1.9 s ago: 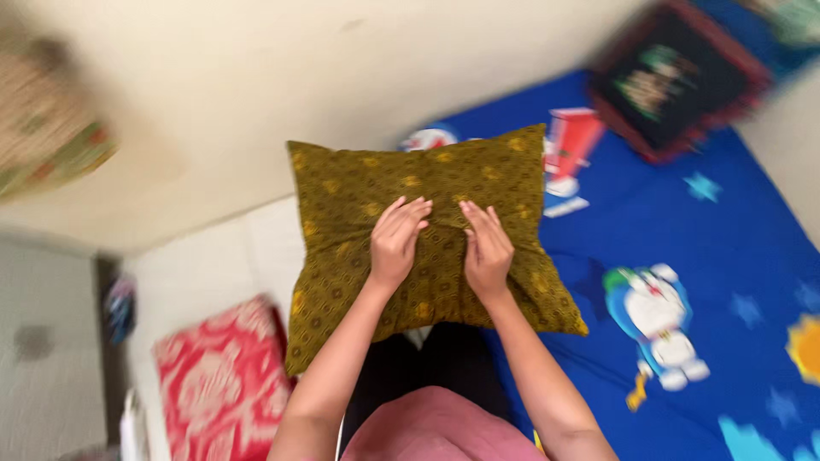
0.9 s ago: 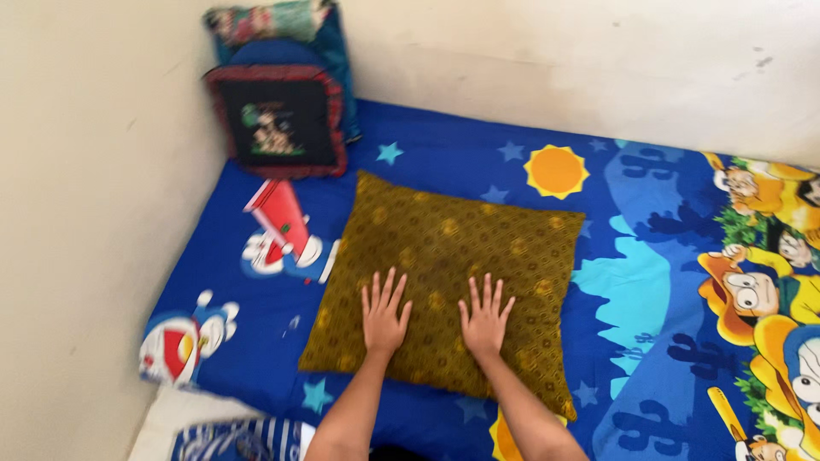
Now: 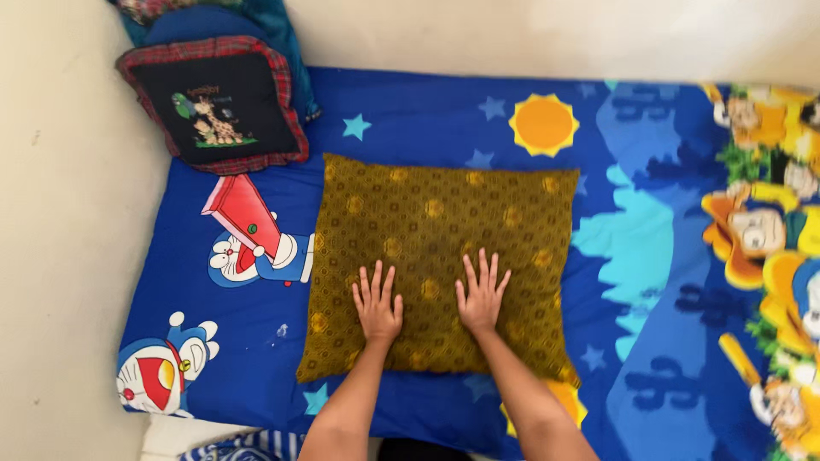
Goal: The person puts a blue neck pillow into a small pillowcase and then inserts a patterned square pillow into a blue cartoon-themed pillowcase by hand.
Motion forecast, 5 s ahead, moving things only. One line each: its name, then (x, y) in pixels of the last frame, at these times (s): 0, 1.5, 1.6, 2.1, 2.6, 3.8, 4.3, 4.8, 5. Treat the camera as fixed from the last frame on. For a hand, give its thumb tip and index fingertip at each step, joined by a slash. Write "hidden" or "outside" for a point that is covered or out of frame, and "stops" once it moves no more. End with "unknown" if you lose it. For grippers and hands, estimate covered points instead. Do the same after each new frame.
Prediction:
olive patterned square pillow: (439, 269) (434, 253) (432, 252) (433, 254) (432, 256) (426, 247) (442, 249) (436, 257) (435, 259)
left hand: (399, 297)/(392, 269) (398, 271)/(390, 243) (402, 266)/(393, 239) (367, 215)/(353, 191) (364, 218)/(354, 196) (368, 206)/(356, 186) (374, 213)/(360, 192) stops
right hand: (458, 280)/(467, 255) (456, 258)/(466, 232) (448, 249)/(458, 225) (515, 222)/(534, 198) (495, 216)/(511, 195) (437, 193)/(439, 171) (395, 210)/(398, 187) (483, 224)/(508, 212) (484, 227)/(509, 214)

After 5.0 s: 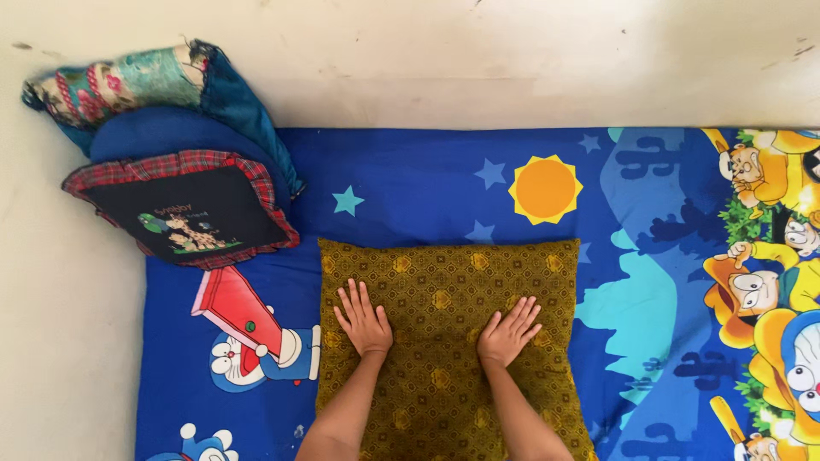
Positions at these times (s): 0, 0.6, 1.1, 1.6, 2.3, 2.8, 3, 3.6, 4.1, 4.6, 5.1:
olive patterned square pillow: (448, 356) (450, 358) (450, 389) (442, 390) (441, 407) outside outside (487, 393) (490, 368) (515, 357) (512, 356)
left hand: (377, 304)/(359, 281) (376, 306)/(358, 285) (394, 338)/(372, 313) (423, 432)/(414, 397) (357, 423)/(313, 396) (506, 452)/(508, 428) (469, 396)/(495, 389) (450, 366)/(439, 332) (441, 364)/(430, 334) (437, 355)/(410, 331) (431, 353)/(404, 328)
right hand: (499, 310)/(526, 295) (482, 312)/(510, 299) (455, 398)/(470, 371) (478, 429)/(483, 398) (574, 397)/(586, 382) unknown

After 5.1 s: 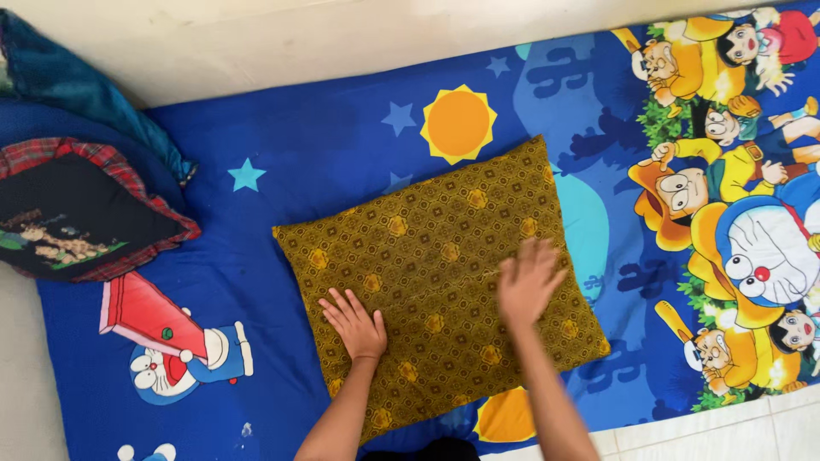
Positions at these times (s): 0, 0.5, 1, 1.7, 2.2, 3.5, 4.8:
olive patterned square pillow: (438, 288) (432, 291) (445, 293) (369, 346) (365, 326) (351, 337) (351, 337)
left hand: (377, 307)/(346, 288) (370, 312)/(341, 294) (332, 319)/(318, 322) (326, 367)/(303, 341) (318, 414)/(289, 392) outside outside
right hand: (505, 260)/(528, 237) (544, 294)/(565, 273) (550, 293)/(586, 279) (392, 349)/(388, 319) (411, 350)/(422, 318) outside outside

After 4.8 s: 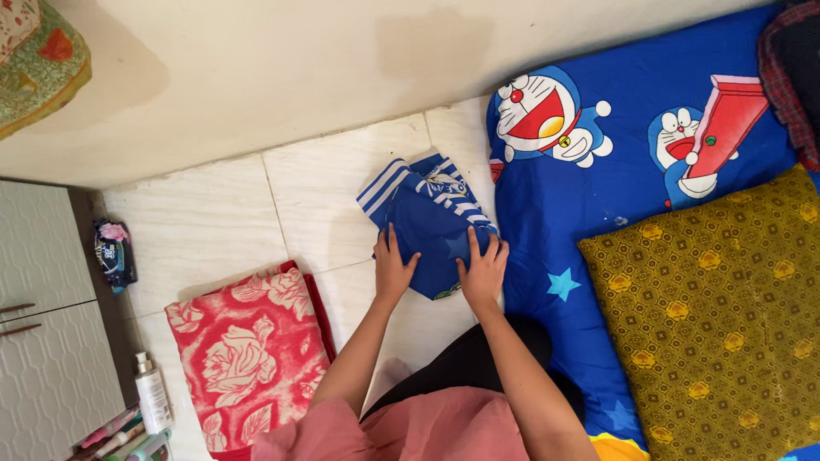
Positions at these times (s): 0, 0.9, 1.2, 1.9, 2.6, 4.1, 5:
blue Doraemon cartoon pillowcase: (436, 243) (491, 232) (591, 254) (708, 357) (706, 363) (774, 358) (748, 346)
left hand: (420, 254)/(389, 223) (472, 228)/(468, 194) (582, 238)/(597, 201) (739, 331)/(751, 309) (731, 330)/(751, 322) (768, 376)/outside (738, 330)/(767, 308)
right hand: (459, 260)/(472, 227) (538, 247)/(545, 224) (650, 281)/(673, 261) (765, 383)/(817, 390) (669, 344)/(729, 342) outside (744, 354)/(781, 358)

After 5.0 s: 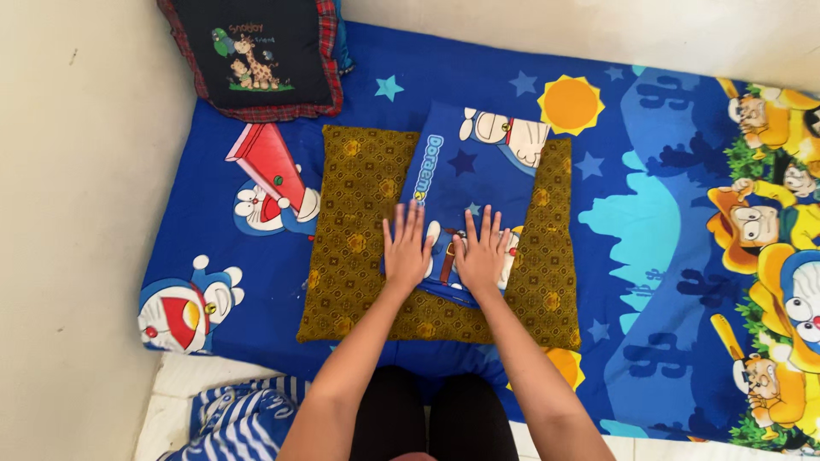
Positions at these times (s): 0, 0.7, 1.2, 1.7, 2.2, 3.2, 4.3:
blue Doraemon cartoon pillowcase: (474, 202) (471, 215) (470, 215) (455, 249) (449, 243) (450, 231) (451, 231)
left hand: (430, 235)/(419, 207) (387, 239)/(391, 228) (410, 240)/(399, 233) (346, 271)/(336, 269) (439, 221)/(440, 193) (366, 148)/(346, 136) (392, 300)/(384, 264)
right hand: (454, 235)/(467, 209) (397, 256)/(418, 228) (470, 241)/(463, 239) (581, 304)/(583, 300) (462, 248)/(467, 220) (545, 172)/(564, 163) (539, 282)/(556, 261)

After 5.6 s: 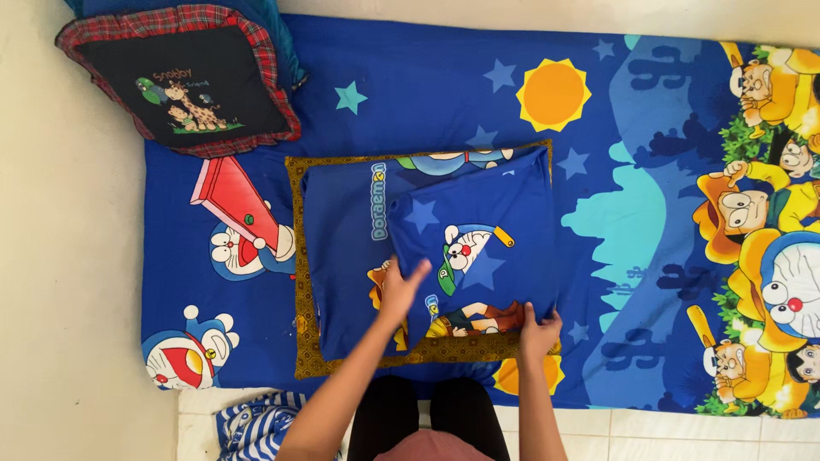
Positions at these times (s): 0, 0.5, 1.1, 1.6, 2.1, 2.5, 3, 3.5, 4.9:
blue Doraemon cartoon pillowcase: (436, 254) (453, 253) (430, 249) (432, 255) (431, 252) (433, 252) (436, 280) (435, 265) (420, 243)
left hand: (425, 263)/(414, 255) (317, 233)/(299, 222) (420, 285)/(408, 249) (381, 307)/(369, 269) (328, 292)/(337, 257) (307, 290)/(319, 257) (399, 328)/(384, 288) (399, 186)/(396, 158) (323, 292)/(298, 273)
right hand: (528, 301)/(556, 305) (625, 256)/(636, 252) (440, 281)/(462, 256) (458, 308)/(485, 282) (495, 316)/(521, 293) (558, 317)/(550, 286) (514, 298)/(521, 268) (474, 224)/(469, 192) (516, 275)/(536, 253)

